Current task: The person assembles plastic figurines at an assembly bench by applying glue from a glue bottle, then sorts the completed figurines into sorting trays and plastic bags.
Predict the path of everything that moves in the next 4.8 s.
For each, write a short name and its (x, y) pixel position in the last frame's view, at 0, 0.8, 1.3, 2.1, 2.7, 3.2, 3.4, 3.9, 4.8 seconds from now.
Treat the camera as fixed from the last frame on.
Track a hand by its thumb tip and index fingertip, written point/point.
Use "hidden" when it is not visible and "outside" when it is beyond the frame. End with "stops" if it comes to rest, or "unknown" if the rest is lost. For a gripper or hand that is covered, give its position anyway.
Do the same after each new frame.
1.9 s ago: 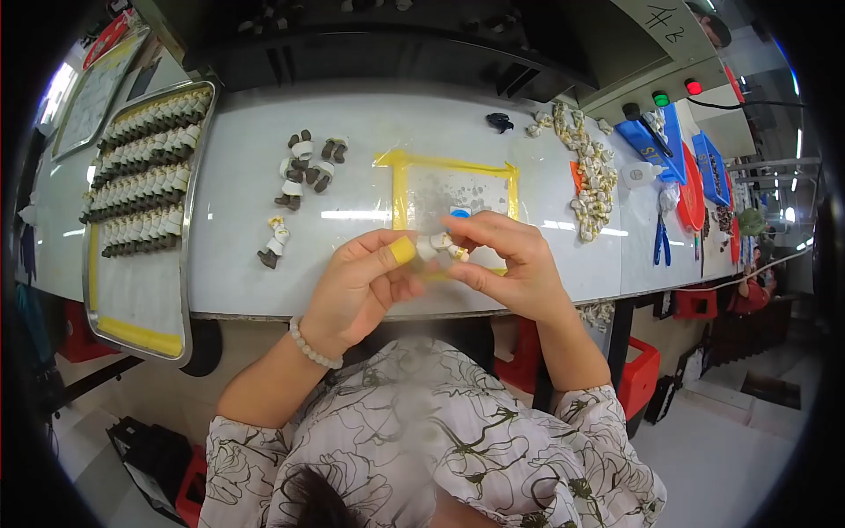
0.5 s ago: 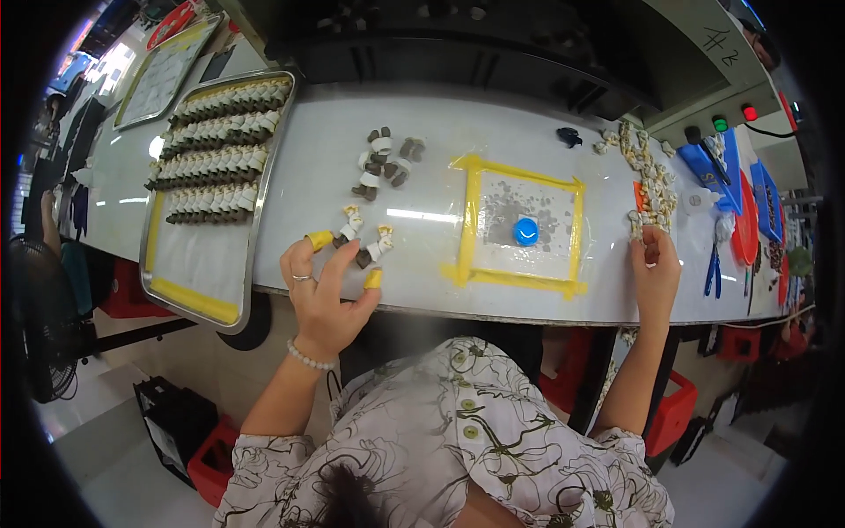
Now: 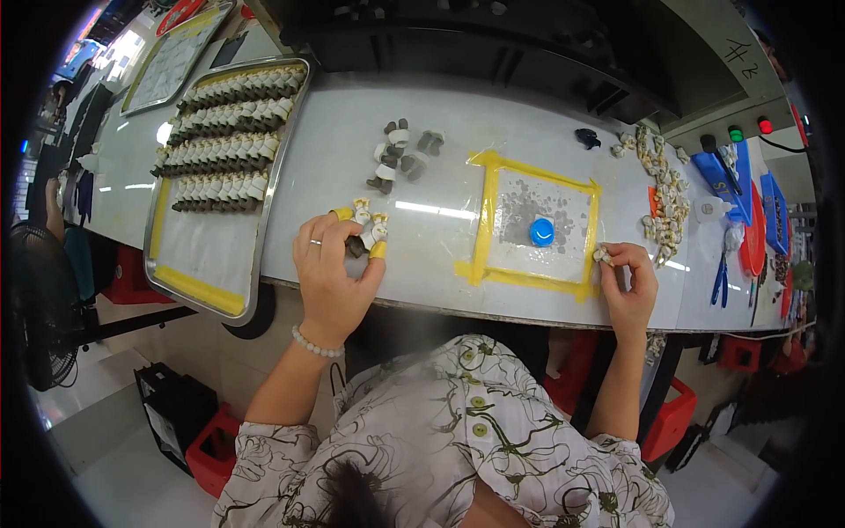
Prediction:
figurine legs with white hem: (383, 177) (383, 177) (399, 183) (491, 250) (505, 242) (509, 246) (507, 249) (517, 262) (502, 251)
white and gold figurine torso: (602, 255) (599, 265) (559, 239) (555, 232) (559, 238) (534, 250) (529, 255) (535, 261) (525, 253)
left hand: (371, 256)/(357, 230) (378, 208)/(363, 170) (391, 207)/(394, 169) (481, 266)/(493, 235) (480, 254)/(502, 244) (489, 255)/(509, 247) (493, 259)/(511, 248) (506, 276)/(511, 243) (482, 245)/(497, 241)
right hand: (605, 265)/(615, 261) (603, 276)/(607, 256) (562, 250)/(565, 227) (558, 245)/(558, 224) (560, 253)/(563, 226) (532, 267)/(538, 240) (528, 272)/(535, 244) (538, 274)/(537, 252) (526, 276)/(526, 236)

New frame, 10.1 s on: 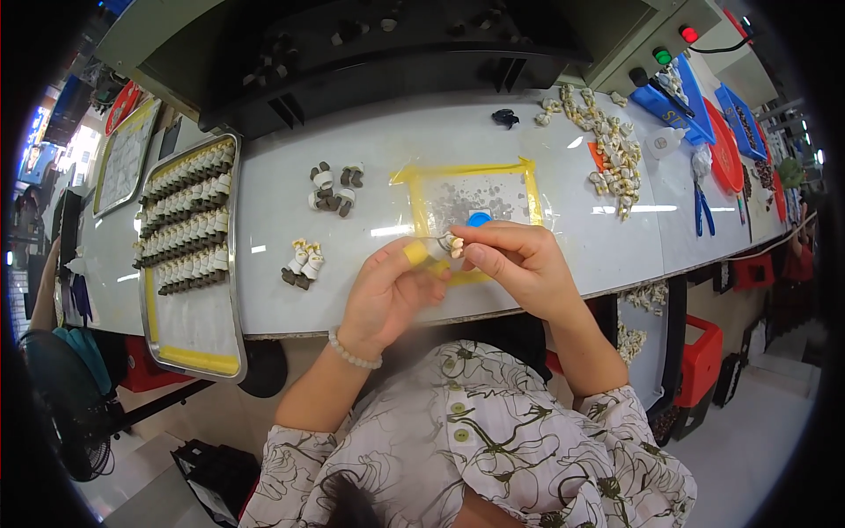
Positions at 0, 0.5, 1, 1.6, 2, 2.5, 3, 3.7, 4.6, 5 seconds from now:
figurine legs with white hem: (430, 249) (433, 267) (439, 286) (407, 290) (399, 292) (323, 284) hidden hidden (314, 279) (314, 279)
white and gold figurine torso: (452, 244) (456, 263) (460, 264) (432, 275) (425, 280) (340, 267) hidden hidden (327, 262) (327, 262)
figurine legs with white hem: (342, 202) (342, 202) (342, 202) (342, 202) (342, 202) (342, 202) (342, 202) (387, 224) (434, 258) (437, 258)
white and gold figurine torso: hidden hidden hidden hidden hidden hidden hidden (592, 184) (534, 228) (510, 224)
left hand: (406, 244)/(436, 241) (438, 286)/(438, 249) (441, 304)/(440, 293) (415, 304)/(418, 298) (411, 305)/(411, 301) (348, 300)/(345, 293) (347, 250)/(338, 221) (379, 255)/(386, 213) (431, 274)/(431, 243) (431, 277)/(434, 245)
right hand: (471, 256)/(459, 235) (470, 272)/(464, 242) (469, 288)/(463, 250) (444, 288)/(438, 243) (439, 294)/(429, 243) (475, 266)/(471, 214) (585, 219)/(588, 195) (599, 190)/(600, 174) (546, 238)/(544, 224) (524, 232)/(521, 214)

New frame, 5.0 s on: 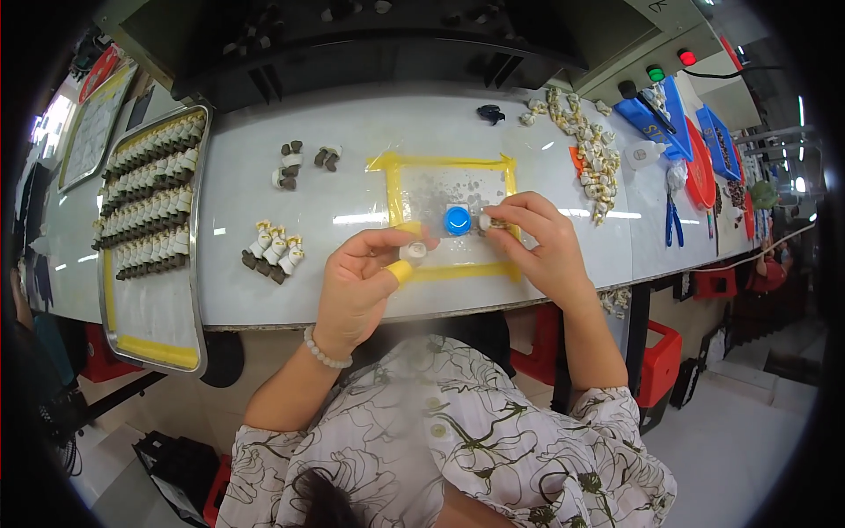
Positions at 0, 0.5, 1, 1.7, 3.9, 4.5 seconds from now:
figurine legs with white hem: (412, 251) (411, 243) (429, 243) (437, 254) (316, 274) (303, 275)
white and gold figurine torso: (487, 220) (461, 219) (473, 218) (454, 249) (324, 254) (314, 253)
white and gold figurine torso: hidden hidden hidden hidden (611, 223) (528, 219)
left hand: (404, 270)/(409, 238) (399, 254)/(402, 227) (414, 255)/(420, 230) (422, 262)/(430, 240) (311, 292)/(310, 272) (280, 195)/(281, 166)
right hand: (501, 230)/(500, 211) (474, 228)/(465, 211) (480, 231)/(474, 207) (462, 259)/(456, 235) (597, 212)/(606, 203) (537, 228)/(533, 212)

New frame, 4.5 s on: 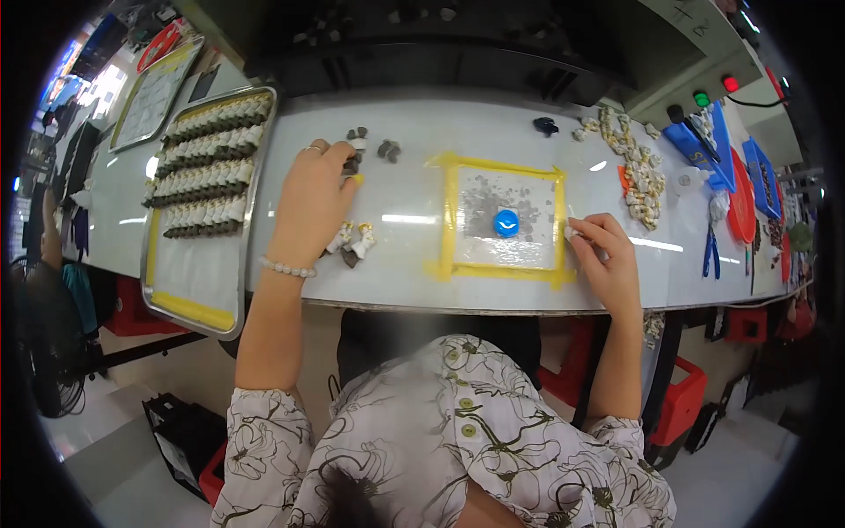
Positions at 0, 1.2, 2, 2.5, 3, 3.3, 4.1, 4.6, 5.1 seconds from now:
figurine legs with white hem: (351, 164) (445, 229) (483, 240) (484, 248) (475, 246) (472, 246) (471, 250) (453, 253) (450, 258)
white and gold figurine torso: (570, 230) (508, 222) (515, 228) (501, 244) (500, 246) (496, 244) (494, 250) (475, 251) (471, 260)
left hand: (338, 180)/(343, 152) (445, 248)/(451, 213) (465, 246)/(473, 222) (468, 255)/(477, 232) (448, 243)/(471, 237) (449, 241)/(475, 248) (451, 244)/(472, 252) (424, 241)/(444, 238) (425, 245)/(439, 237)
right hand: (578, 239)/(576, 223) (517, 229)/(511, 214) (520, 239)/(514, 212) (507, 254)/(502, 229) (497, 260)/(492, 219) (492, 263)/(487, 224) (490, 271)/(489, 234) (483, 273)/(480, 249) (485, 279)/(478, 260)

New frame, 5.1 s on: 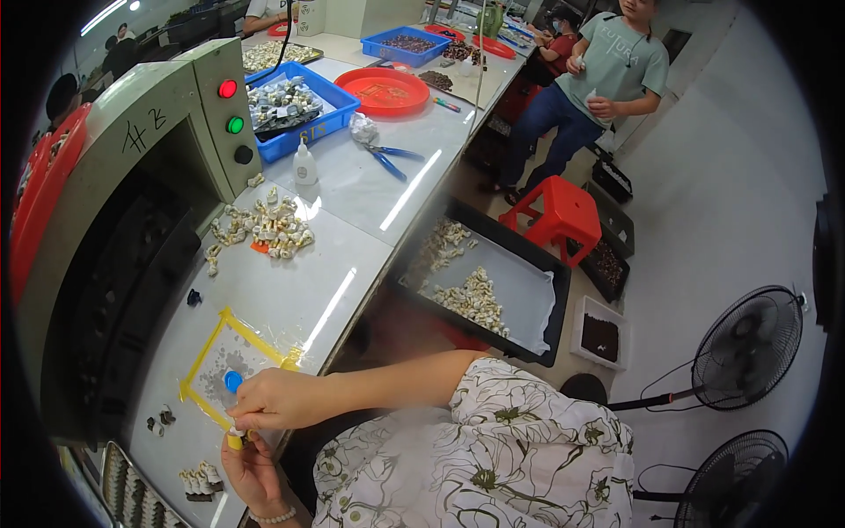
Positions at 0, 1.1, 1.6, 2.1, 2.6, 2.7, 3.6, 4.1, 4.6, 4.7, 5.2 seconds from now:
figurine legs with white hem: (235, 436) (240, 462) (239, 469) (236, 485) (231, 480) (231, 480) (232, 488) (237, 490) (231, 490) (233, 491) (232, 483)
white and gold figurine torso: (239, 425) (231, 448) (229, 457) (224, 473) (218, 469) (218, 469) (223, 480) hidden hidden hidden (224, 474)
left hand: (231, 438)/(234, 424) (249, 477)/(234, 465) (250, 484)/(233, 473) (245, 496)/(230, 490) (224, 505)/(193, 498) (220, 507)/(189, 496) (218, 494)/(196, 484) (215, 497)/(193, 486) (236, 498)/(196, 484) (242, 495)/(200, 483) (241, 486)/(200, 480)
right hand: (247, 429)/(241, 421) (301, 337)/(281, 320) (325, 228)/(323, 211) (314, 273)/(302, 260) (261, 445)/(237, 443) (254, 456)/(226, 454) (238, 472)/(222, 475) (245, 475)/(231, 476) (241, 476)/(222, 475) (240, 476)/(221, 473) (251, 458)/(230, 452)

